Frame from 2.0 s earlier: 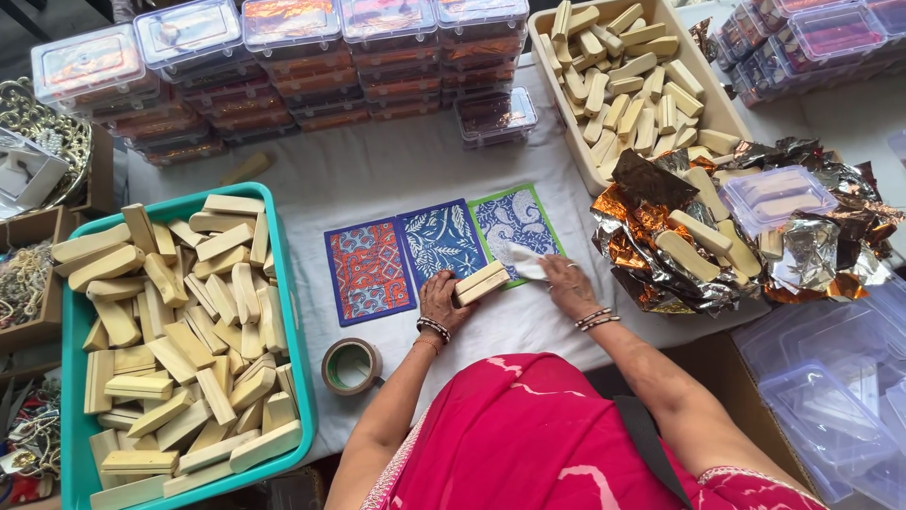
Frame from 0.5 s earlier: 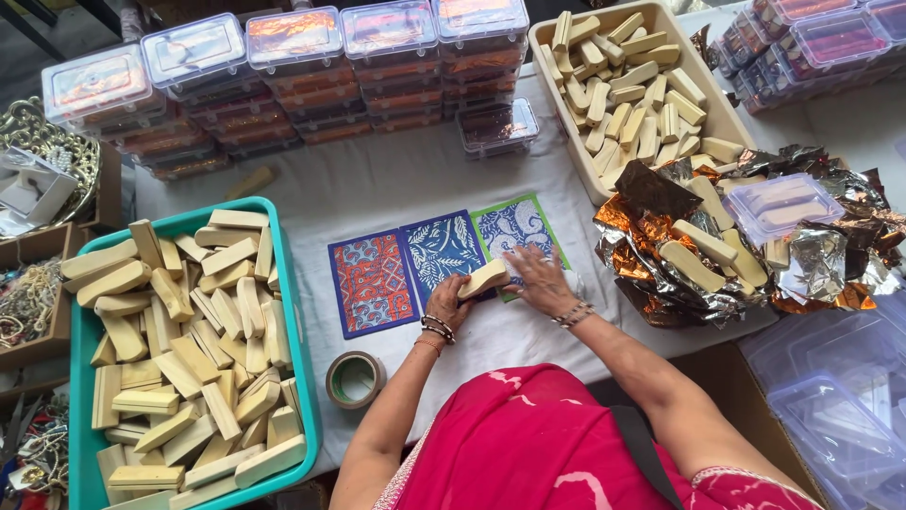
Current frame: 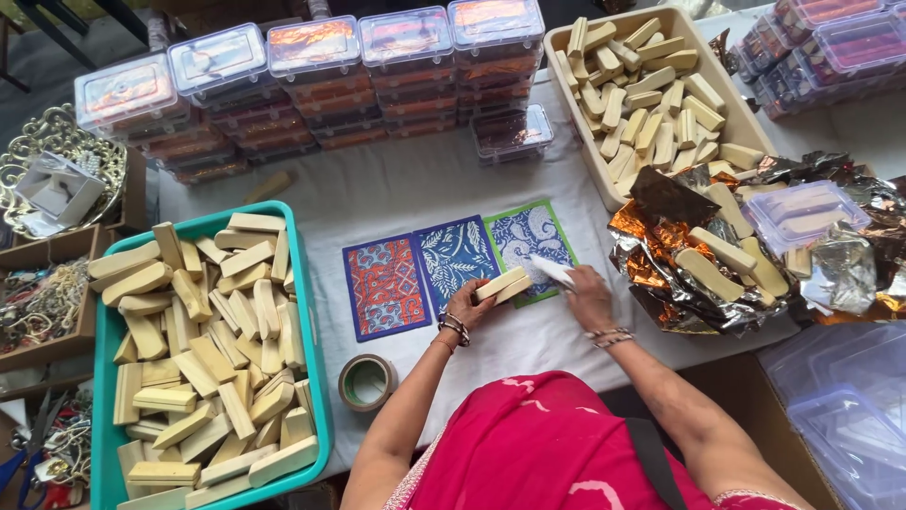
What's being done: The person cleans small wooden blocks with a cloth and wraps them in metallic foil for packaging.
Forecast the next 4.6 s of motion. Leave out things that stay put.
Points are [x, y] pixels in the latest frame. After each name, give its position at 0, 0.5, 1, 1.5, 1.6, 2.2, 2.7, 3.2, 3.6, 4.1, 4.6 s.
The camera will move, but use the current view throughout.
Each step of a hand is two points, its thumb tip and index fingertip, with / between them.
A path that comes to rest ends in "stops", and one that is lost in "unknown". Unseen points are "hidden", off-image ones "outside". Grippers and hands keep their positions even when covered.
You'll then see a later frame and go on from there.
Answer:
white cloth: [551, 271] [487, 276] [476, 274] [504, 261] [510, 258] [557, 263] [567, 250] [561, 232] [577, 246] [563, 243] [504, 255]
left hand: [495, 297]/[490, 282] [490, 300]/[478, 281] [489, 307]/[481, 282] [493, 312]/[484, 281] [492, 311]/[484, 281] [495, 312]/[487, 283] [499, 308]/[487, 280] [504, 311]/[493, 281] [501, 308]/[490, 280] [510, 308]/[490, 286] [510, 309]/[490, 287]
right hand: [566, 290]/[565, 273] [501, 294]/[495, 270] [488, 287]/[490, 264] [523, 274]/[520, 258] [521, 268]/[524, 255] [573, 265]/[584, 236] outside [563, 259]/[558, 236] [576, 292]/[573, 264] [569, 264]/[567, 249] [535, 284]/[521, 267]

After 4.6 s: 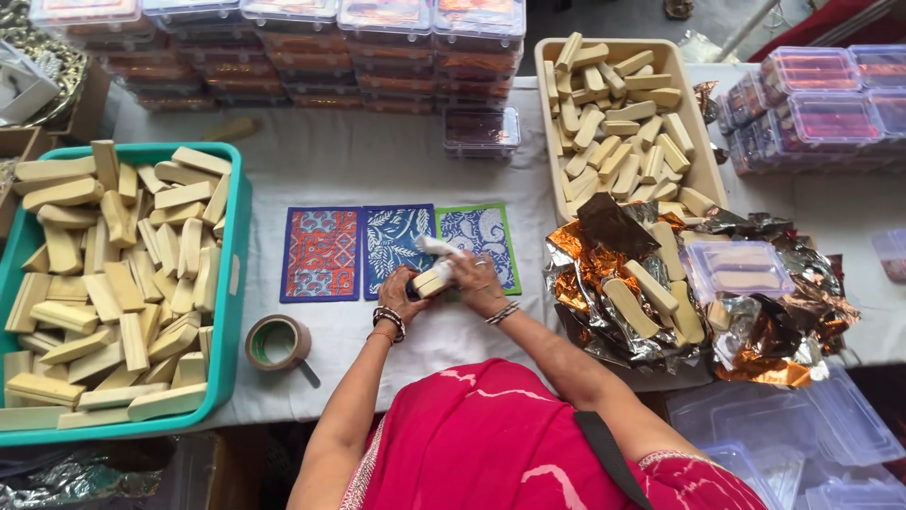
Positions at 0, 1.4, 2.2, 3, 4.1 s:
small stack of pale wooden blocks: [433, 279] [452, 271] [451, 282] [442, 277] [441, 278]
white cloth: [439, 248] [411, 272] [521, 243] [519, 259] [468, 243]
left hand: [430, 301]/[416, 275] [429, 297]/[416, 272] [441, 297]/[437, 271] [430, 299]/[423, 267] [437, 298]/[424, 271]
right hand: [458, 282]/[447, 263] [442, 295]/[419, 279] [459, 300]/[454, 262] [515, 271]/[521, 252] [486, 252]/[482, 237]

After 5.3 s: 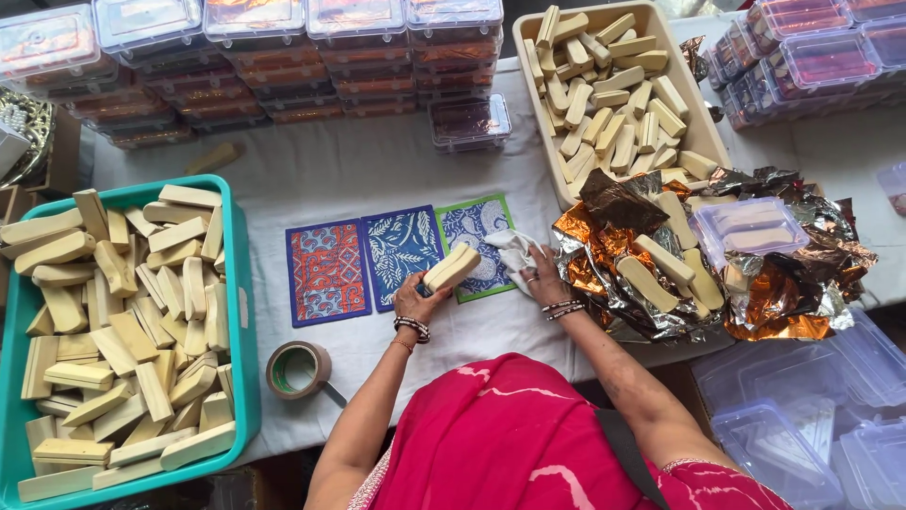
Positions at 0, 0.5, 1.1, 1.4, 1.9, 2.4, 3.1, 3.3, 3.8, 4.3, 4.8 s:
small stack of pale wooden blocks: [452, 268] [469, 243] [442, 268] [429, 281] [442, 266] stops
white cloth: [515, 255] [526, 253] [526, 253] [526, 253] [526, 253] [526, 253] [526, 253] [526, 253] [526, 253] [526, 253] [547, 244]
copper and silver foil sheet: [620, 203] [620, 203] [620, 203] [620, 203] [620, 203] [620, 203] [628, 194] [649, 173] [586, 144] [391, 223] [358, 243]
left hand: [449, 289]/[429, 273] [464, 272]/[444, 244] [437, 284]/[422, 257] [416, 301]/[406, 272] [428, 285]/[421, 257] [432, 293]/[401, 247] [424, 285]/[406, 256] [422, 284]/[406, 258] [417, 273]/[404, 258] [409, 268]/[383, 248] [378, 278]/[360, 260]
right hand: [522, 270]/[529, 244] [482, 253]/[492, 210] [463, 270]/[464, 247] [448, 289]/[448, 257] [470, 272]/[453, 245] [492, 254]/[493, 226] [639, 199]/[644, 190] [658, 184]/[666, 177] [567, 186]/[569, 182] [449, 272]/[440, 263] [536, 249]/[529, 232]

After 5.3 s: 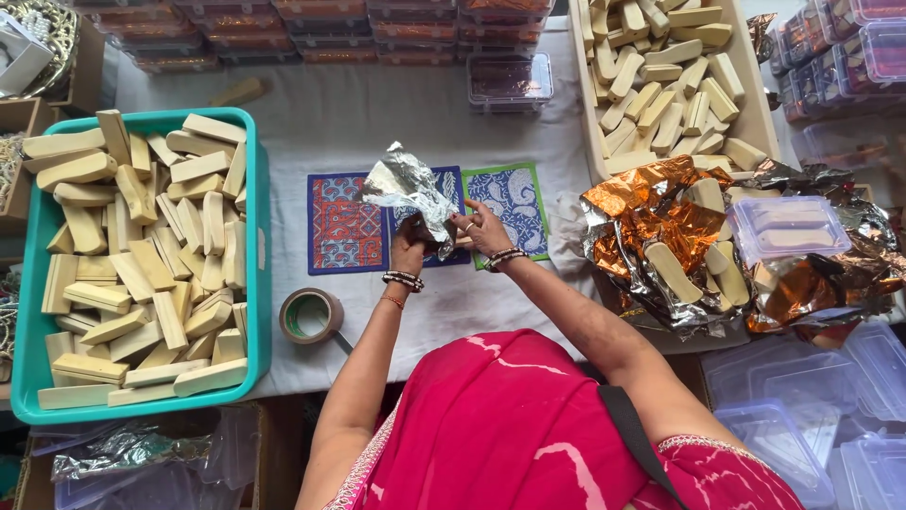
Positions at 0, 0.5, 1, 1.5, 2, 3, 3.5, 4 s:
small stack of pale wooden blocks: [462, 235] [462, 235] [462, 235] [490, 219] [458, 205] [460, 222] [470, 226] [472, 223]
copper and silver foil sheet: [411, 194] [426, 187] [386, 193] [396, 180] [475, 176] [462, 184] stops
left hand: [426, 236]/[423, 214] [388, 223]/[363, 208] [422, 238]/[425, 234] [427, 223]/[431, 220] [471, 250]/[476, 237] [474, 270]/[475, 245] [456, 240]/[455, 208] [453, 242]/[454, 225]
right hand: [457, 217]/[468, 200] [470, 221]/[471, 209] [462, 222]/[461, 212] [493, 240]/[496, 205] [465, 223]/[471, 184] [477, 234]/[467, 203] [478, 242]/[467, 209] [488, 248]/[483, 213]

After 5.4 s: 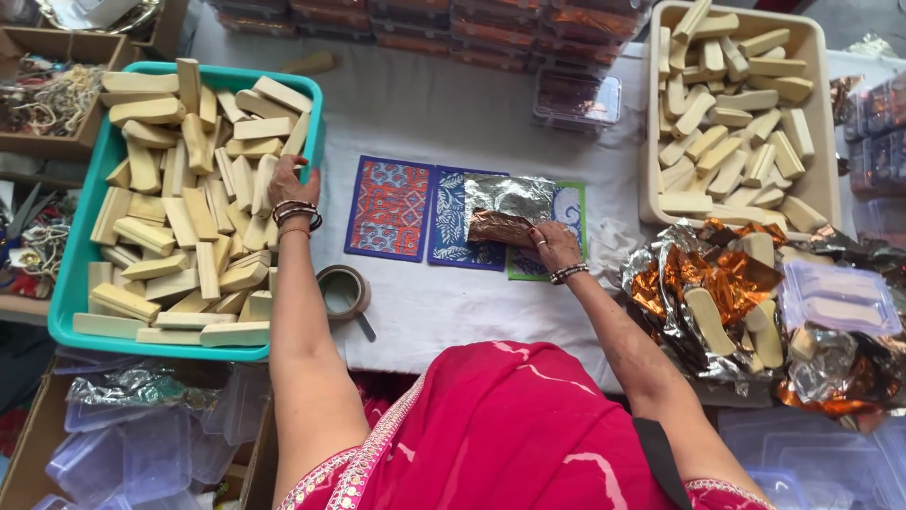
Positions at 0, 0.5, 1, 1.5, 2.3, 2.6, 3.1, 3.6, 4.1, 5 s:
copper and silver foil sheet: [508, 211] [508, 212] [510, 214] [515, 209] [509, 213] [514, 223] [504, 225] [508, 244] [511, 238] [510, 236]
left hand: [318, 171]/[308, 164] [317, 177]/[303, 158] [388, 171]/[375, 153] [509, 253]/[516, 227] [505, 244]/[512, 223] [502, 242]/[504, 232] [503, 253]/[505, 233] [494, 268]/[505, 242] [491, 270]/[506, 243] [496, 249]/[499, 230]
right hand: [532, 231]/[534, 231] [532, 229]/[535, 230] [536, 233]/[539, 234] [537, 233]/[539, 233] [532, 247]/[526, 225] [527, 242]/[521, 229] [525, 243]/[528, 229] [522, 268]/[527, 240] [522, 274]/[526, 238] [525, 242]/[522, 237]

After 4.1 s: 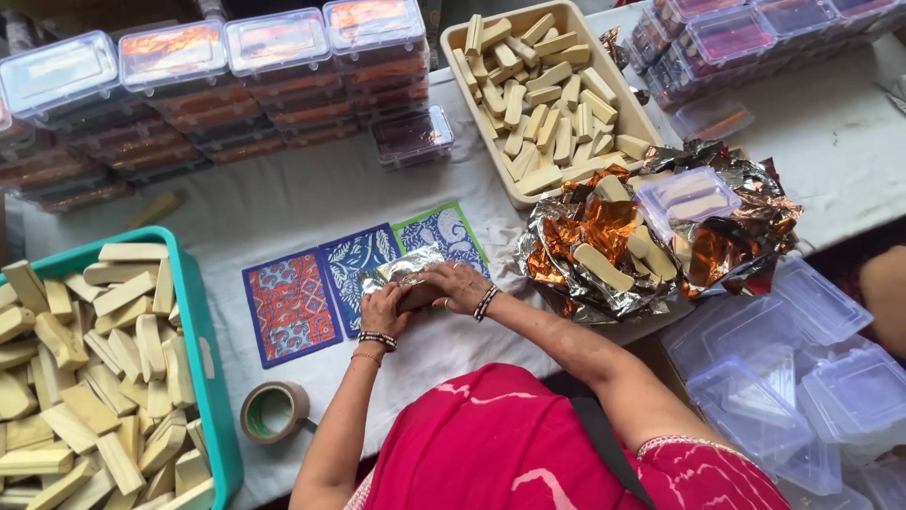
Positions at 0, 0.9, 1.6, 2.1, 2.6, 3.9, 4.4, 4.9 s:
left hand: [409, 316]/[408, 286] [403, 295]/[398, 277] [404, 292]/[404, 280] [406, 293]/[405, 280] [406, 292]/[402, 280] [407, 294]/[395, 279] [402, 303]/[396, 275] [397, 289]/[382, 261]
right hand: [435, 305]/[421, 273] [424, 276]/[420, 273] [539, 152]/[582, 125] [472, 197]/[482, 182] [440, 289]/[416, 276] [424, 275]/[416, 265] [427, 291]/[420, 263] [432, 284]/[427, 277]

